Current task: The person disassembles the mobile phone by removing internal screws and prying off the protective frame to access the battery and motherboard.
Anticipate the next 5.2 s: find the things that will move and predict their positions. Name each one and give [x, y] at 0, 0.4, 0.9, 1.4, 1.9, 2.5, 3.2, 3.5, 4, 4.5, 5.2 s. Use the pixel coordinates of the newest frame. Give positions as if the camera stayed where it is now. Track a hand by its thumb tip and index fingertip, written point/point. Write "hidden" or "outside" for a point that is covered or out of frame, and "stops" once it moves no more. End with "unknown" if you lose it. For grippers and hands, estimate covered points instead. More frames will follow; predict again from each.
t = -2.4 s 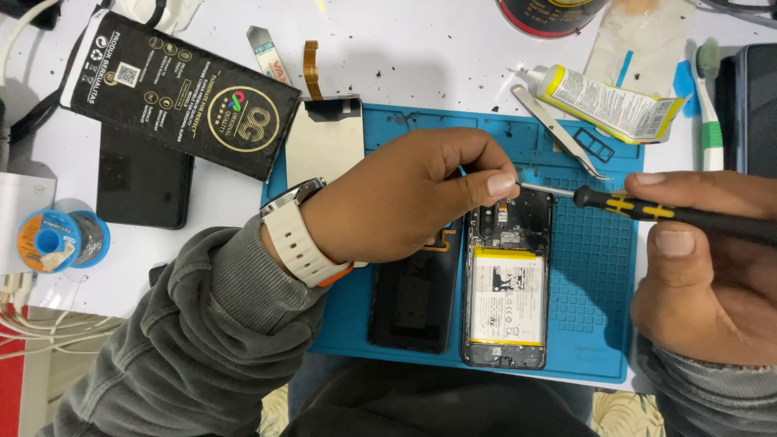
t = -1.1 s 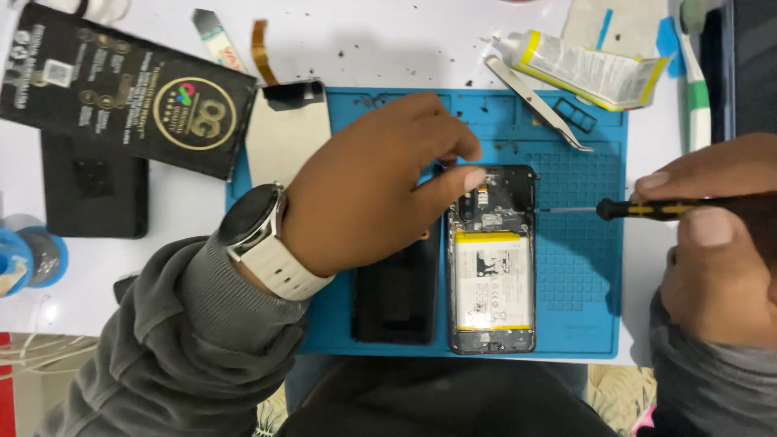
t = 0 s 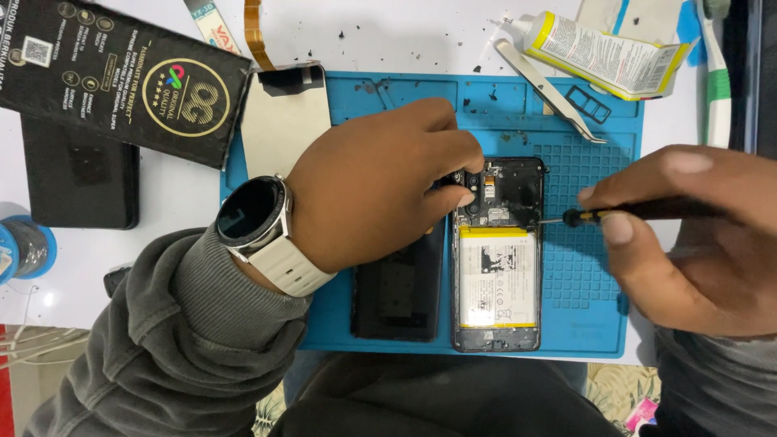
black and yellow screwdriver: [643, 211] [619, 220] [567, 218] [572, 215] [566, 217] [595, 223] [620, 150] [612, 156] stops
dark phone back cover with orange flex cable: [397, 273] [397, 273] [394, 249] [413, 136] [405, 29] [406, 50] [452, 118] [434, 106] [402, 48] [377, 21] [446, 46]
curved metal tweezers: [548, 91] [548, 91] [548, 91] [548, 91] [548, 91] [548, 91] [548, 91] [548, 91] [600, 80] [745, 54] [657, 144]
left hand: [460, 198]/[466, 170] [455, 188]/[465, 159] [378, 194]/[385, 136] [365, 85]/[349, 101] [335, 22]/[271, 81] [336, 35]/outside [426, 75]/outside [376, 10]/[442, 5] [384, 27]/outside [362, 17]/outside [449, 77]/outside
right hand: [609, 230]/[642, 170] [589, 257]/[588, 191] [600, 243]/[640, 139] [611, 219]/[645, 131] [626, 222]/[651, 117] [614, 233]/[632, 128] [606, 144]/[629, 51] [594, 118]/[606, 75] [627, 92]/[631, 79] [683, 80]/[666, 72] [562, 171]/[552, 158]

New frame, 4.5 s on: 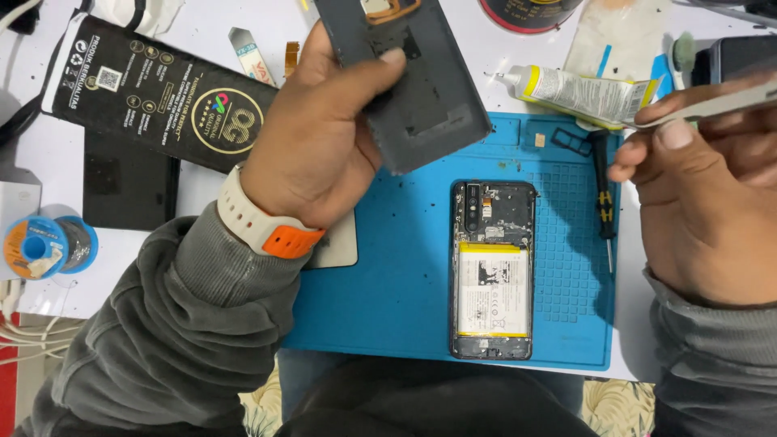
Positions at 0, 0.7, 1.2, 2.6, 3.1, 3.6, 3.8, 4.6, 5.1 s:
dark phone back cover with orange flex cable: [407, 67] [463, 93] [488, 104] [464, 100] [485, 113] [483, 112] [480, 109] [487, 104] [422, 76]
curved metal tweezers: [704, 107] [631, 174] [612, 161] [609, 178] [614, 203] [613, 199] [607, 204] [599, 206] [567, 121]
left hand: [391, 60]/[386, 10] [466, 114]/[468, 27] [506, 145]/[524, 84] [492, 145]/[512, 76] [497, 162]/[514, 97] [496, 159]/[512, 100] [493, 155]/[508, 88] [499, 149]/[514, 73] [436, 101]/[440, 42]
right hand: [666, 122]/[652, 114] [562, 196]/[552, 185] [570, 185]/[564, 203] [537, 210]/[589, 124] [557, 200]/[573, 152] [541, 206]/[553, 143] [562, 196]/[569, 132] [540, 213]/[582, 127] [583, 160]/[583, 127]

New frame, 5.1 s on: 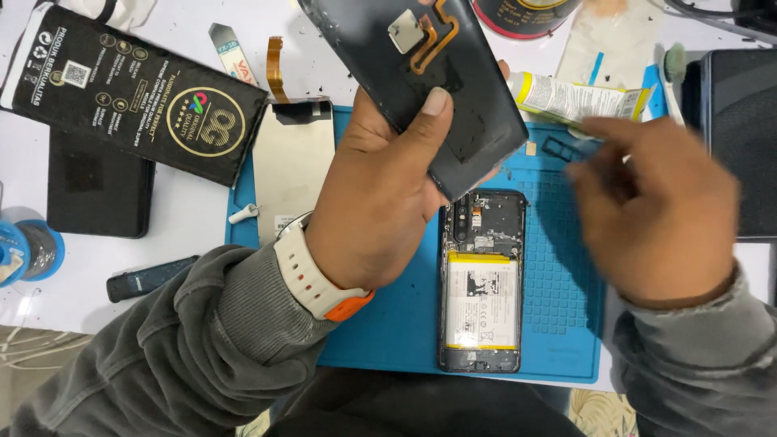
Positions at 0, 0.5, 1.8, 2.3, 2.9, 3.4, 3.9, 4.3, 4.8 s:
dark phone back cover with orange flex cable: [425, 75] [419, 75] [448, 92] [461, 103] [486, 114] [486, 112] [496, 114] [493, 110] [492, 102]
curved metal tweezers: [571, 125] [526, 169] [638, 169] [622, 180] [574, 176] [587, 189] [600, 204] [578, 199] [614, 205]
left hand: [439, 102]/[443, 41] [433, 100]/[433, 37] [464, 124]/[471, 68] [479, 145]/[494, 78] [496, 162]/[519, 115] [499, 164]/[514, 109] [503, 163]/[521, 110] [500, 160]/[519, 110] [498, 152]/[508, 86]
right hand: [581, 165]/[582, 131] [535, 170]/[530, 152] [597, 167]/[613, 176] [571, 185]/[562, 179] [540, 226]/[565, 138] [541, 225]/[568, 128] [546, 222]/[576, 122] [533, 225]/[580, 119] [563, 216]/[607, 114]

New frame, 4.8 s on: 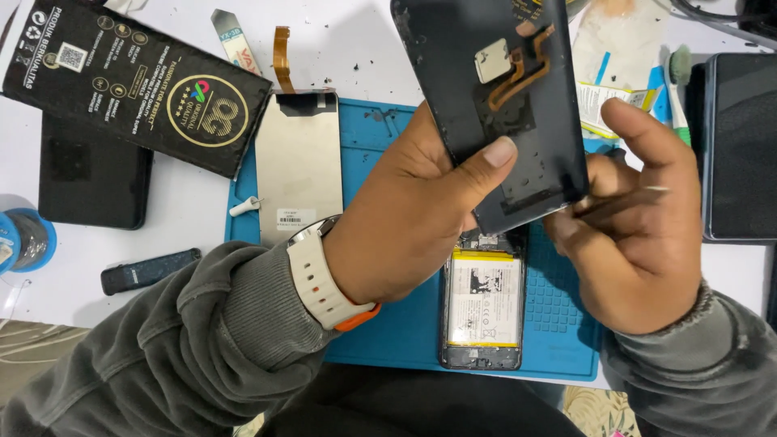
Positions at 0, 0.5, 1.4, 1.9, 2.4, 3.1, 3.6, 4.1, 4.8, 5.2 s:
dark phone back cover with orange flex cable: [500, 97] [517, 103] [513, 99] [485, 87] [491, 90] [495, 91] [499, 92] [507, 93] [483, 84] [478, 83]
curved metal tweezers: [617, 204] [628, 201] [609, 202] [642, 180] [626, 183] [609, 192] [610, 197] [625, 187] [623, 169] [643, 153]
left hand: [507, 148]/[516, 82] [520, 161]/[548, 95] [516, 155]/[543, 109] [497, 133]/[505, 72] [504, 141]/[515, 65] [504, 136]/[518, 73] [508, 135]/[527, 72] [510, 140]/[536, 78] [493, 135]/[503, 58] [488, 133]/[502, 57]
right hand: [565, 215]/[613, 113] [565, 205]/[611, 116] [552, 208]/[611, 113] [578, 191]/[614, 115] [570, 186]/[593, 124] [553, 197]/[593, 115] [551, 204]/[589, 122] [567, 191]/[597, 116] [566, 170]/[570, 169] [611, 165]/[594, 169]

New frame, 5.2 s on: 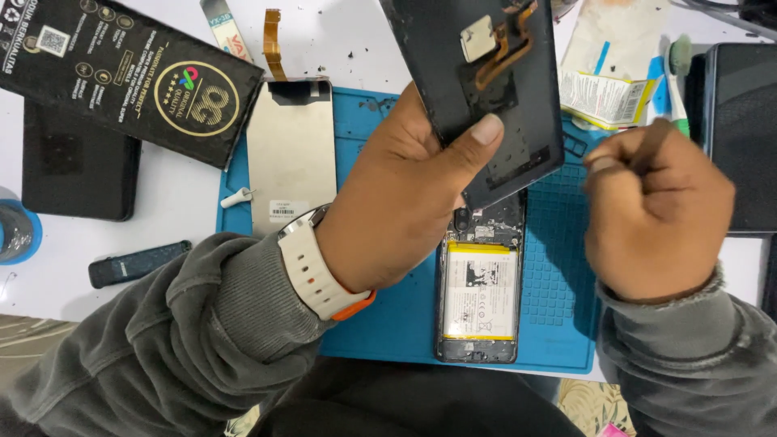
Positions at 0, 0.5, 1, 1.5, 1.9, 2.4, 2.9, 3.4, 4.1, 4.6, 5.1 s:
dark phone back cover with orange flex cable: [481, 75] [495, 83] [496, 83] [481, 74] [457, 67] [562, 69] [613, 96] [613, 114] [602, 113] stops
curved metal tweezers: [646, 148] [587, 176] [578, 188] [580, 178] [619, 141] [639, 161] [625, 195] [610, 231] stops
left hand: [491, 127]/[505, 48] [504, 135]/[519, 61] [503, 133]/[519, 64] [493, 124]/[514, 71] [468, 102]/[469, 44] [523, 171]/[515, 106] [508, 155]/[500, 201] [500, 157]/[467, 195] [503, 149]/[467, 192] [481, 172]/[562, 125] [501, 146]/[554, 150]
right hand: [613, 160]/[596, 164] [543, 187]/[555, 197] [546, 191]/[566, 207] [529, 188]/[565, 179] [576, 143]/[608, 153] [562, 164]/[599, 155] [558, 193]/[566, 147] [535, 212]/[541, 172] [536, 210]/[535, 167] [539, 211]/[530, 188] [532, 210]/[528, 174]

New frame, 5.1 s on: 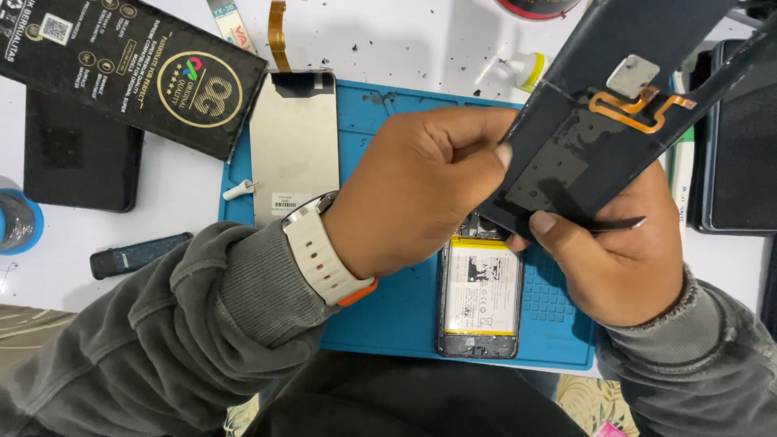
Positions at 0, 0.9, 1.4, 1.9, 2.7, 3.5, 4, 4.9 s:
dark phone back cover with orange flex cable: [607, 107] [613, 113] [616, 102] [624, 95] [622, 97] [623, 95] [640, 90] [638, 91]
curved metal tweezers: [611, 225] [619, 227] [628, 221] [647, 215] [636, 219] [647, 219] [669, 207] [661, 207]
left hand: [505, 142]/[557, 147] [477, 173]/[554, 114] [503, 154]/[544, 111] [485, 163]/[554, 107] [508, 153]/[523, 101] [497, 161]/[563, 145] [499, 177]/[533, 97] [505, 167]/[527, 100]
right hand: [535, 207]/[531, 171] [542, 207]/[538, 181] [550, 206]/[553, 151] [562, 199]/[590, 122] [555, 195]/[573, 118] [560, 196]/[586, 126] [577, 198]/[603, 109] [572, 200]/[593, 125]

